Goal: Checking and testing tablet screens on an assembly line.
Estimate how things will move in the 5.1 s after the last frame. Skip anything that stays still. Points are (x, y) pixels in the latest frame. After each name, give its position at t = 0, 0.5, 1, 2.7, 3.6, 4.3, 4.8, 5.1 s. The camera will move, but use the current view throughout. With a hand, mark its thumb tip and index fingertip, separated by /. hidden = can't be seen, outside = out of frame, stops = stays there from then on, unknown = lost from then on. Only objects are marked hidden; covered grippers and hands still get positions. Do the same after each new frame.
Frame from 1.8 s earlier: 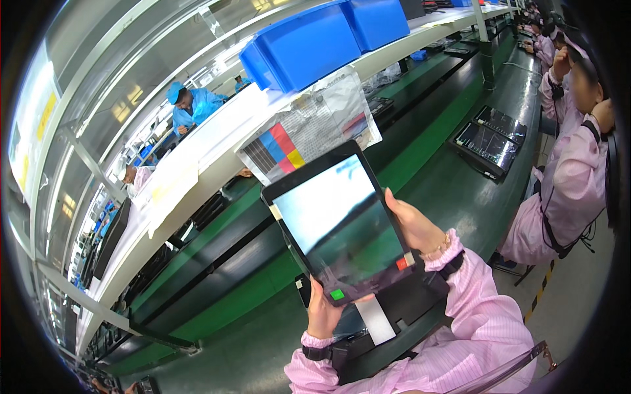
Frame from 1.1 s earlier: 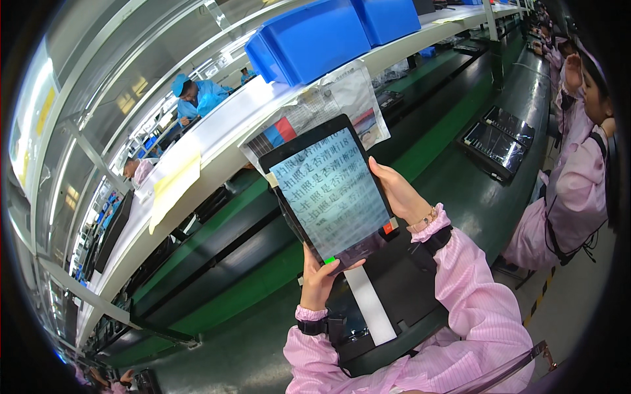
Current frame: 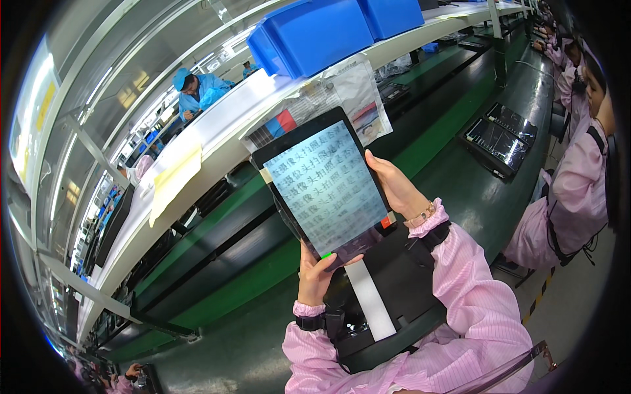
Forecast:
black tablet: (324, 188) (338, 205) (363, 244) (348, 251) stops
left hand: (336, 260)/(313, 226) (333, 259)/(320, 230) (324, 255)/(329, 240) (361, 339)/(345, 318) (353, 343)/(339, 317) (352, 342)/(343, 318) stops
right hand: (369, 153)/(348, 161) (380, 165)/(361, 175) (416, 217)/(395, 224) (433, 230)/(402, 237) (431, 227)/(400, 233) stops

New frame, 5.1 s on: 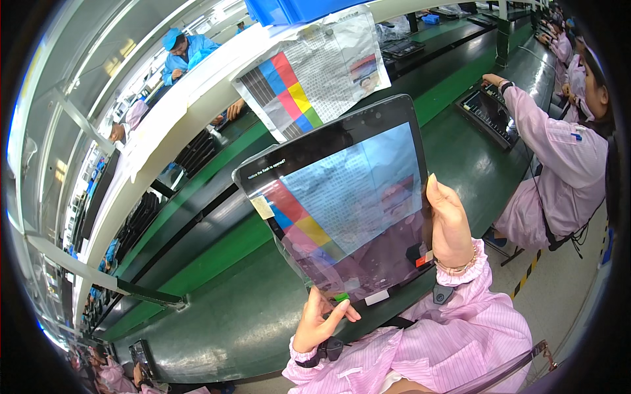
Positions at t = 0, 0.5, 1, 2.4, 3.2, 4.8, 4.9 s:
left hand: (346, 307)/(337, 281) (345, 305)/(336, 280) (345, 304)/(336, 279) (346, 295)/(333, 276) (350, 290)/(319, 264) (333, 289)/(318, 290) (333, 289)/(318, 290)
right hand: (435, 178)/(402, 183) (432, 177)/(399, 182) (432, 177)/(398, 183) (431, 176)/(403, 181) (433, 179)/(399, 182) (427, 183)/(410, 194) (427, 184)/(410, 194)

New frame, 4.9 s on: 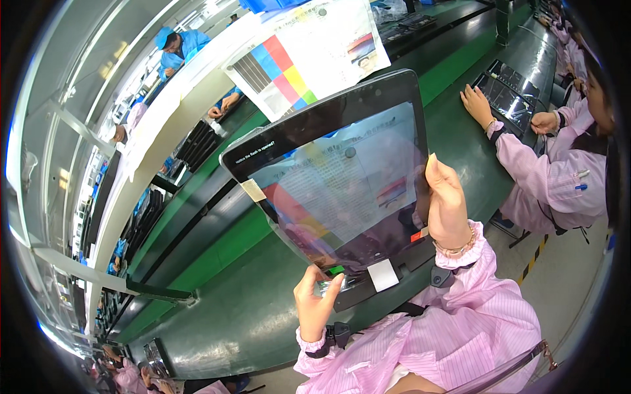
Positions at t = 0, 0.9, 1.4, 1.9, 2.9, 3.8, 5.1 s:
black tablet: (335, 179) (336, 180) (360, 195) (407, 209) (400, 204) stops
white foam strip: (383, 275) (383, 275) (383, 275) (383, 275) (350, 213) (450, 174) (446, 174)
left hand: (341, 277)/(325, 279) (341, 276)/(326, 280) (327, 271)/(326, 247) (390, 254)/(387, 239) (378, 251)/(374, 234) (409, 243)/(403, 224) (369, 221)/(366, 205)
right hand: (434, 166)/(417, 177) (436, 162)/(408, 169) (439, 173)/(418, 174) (434, 174)/(432, 150) (416, 194)/(413, 175) (460, 230)/(465, 196) (453, 233)/(459, 200)

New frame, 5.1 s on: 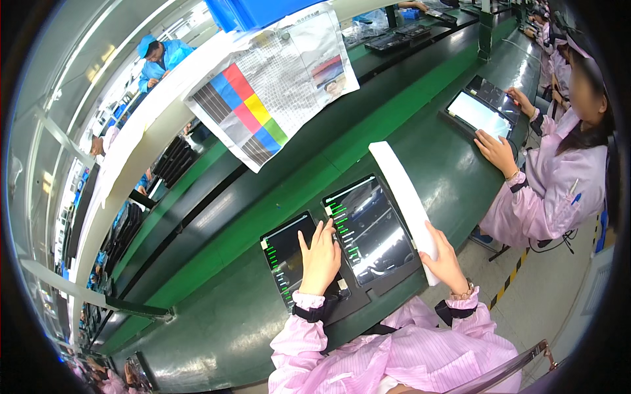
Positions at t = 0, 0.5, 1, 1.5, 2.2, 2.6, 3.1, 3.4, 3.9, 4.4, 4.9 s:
black tablet: (370, 231) (370, 231) (370, 231) (370, 231) (370, 231) (370, 231) (370, 231) (370, 231) (370, 231) (307, 221) (228, 213)
black tablet: (300, 262) (300, 262) (300, 262) (300, 262) (300, 262) (300, 262) (300, 262) (300, 262) (300, 262) (250, 260) (193, 245)
black foam tray: (340, 258) (340, 258) (340, 258) (340, 258) (340, 258) (340, 258) (340, 258) (340, 258) (340, 258) (281, 248) (211, 236)
white foam strip: (410, 207) (401, 210) (404, 209) (400, 209) (396, 199) (397, 197) (395, 196) (396, 196) (428, 215) (350, 212) (256, 203)
left hand: (336, 246)/(332, 230) (337, 243)/(336, 227) (335, 246)/(334, 227) (356, 302)/(359, 285) (360, 298)/(362, 286) (345, 292)/(347, 279) (351, 287)/(353, 274) (353, 287)/(353, 277) (393, 325)/(393, 317) (343, 299)/(348, 283) (249, 254)/(248, 246)
right hand: (424, 258)/(430, 225) (418, 259)/(422, 226) (420, 258)/(425, 225) (416, 255)/(413, 227) (412, 246)/(407, 219) (414, 246)/(407, 219) (416, 245)/(409, 218) (416, 245)/(411, 217) (450, 257)/(448, 229) (387, 239)/(382, 216) (272, 219)/(277, 199)

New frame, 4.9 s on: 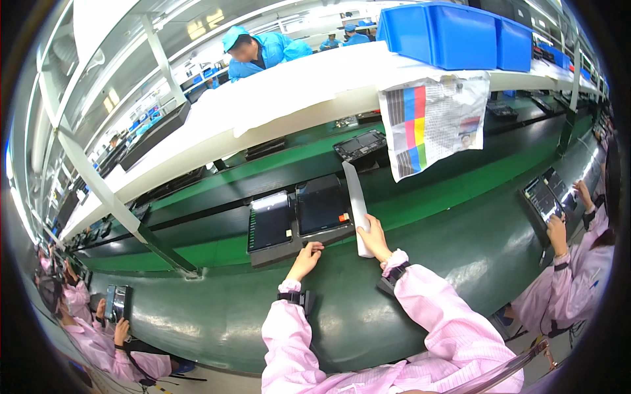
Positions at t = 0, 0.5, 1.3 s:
black tablet: (323, 207) (304, 213) (304, 213)
black tablet: (270, 221) (255, 219) (255, 219)
black foam tray: (297, 221) (280, 222) (280, 222)
white foam strip: (358, 209) (399, 225) (370, 291)
left hand: (318, 253)/(320, 245) (290, 249)/(286, 245) unknown
right hand: (359, 230)/(368, 214) (407, 250)/(409, 236) (366, 323)/(379, 301)

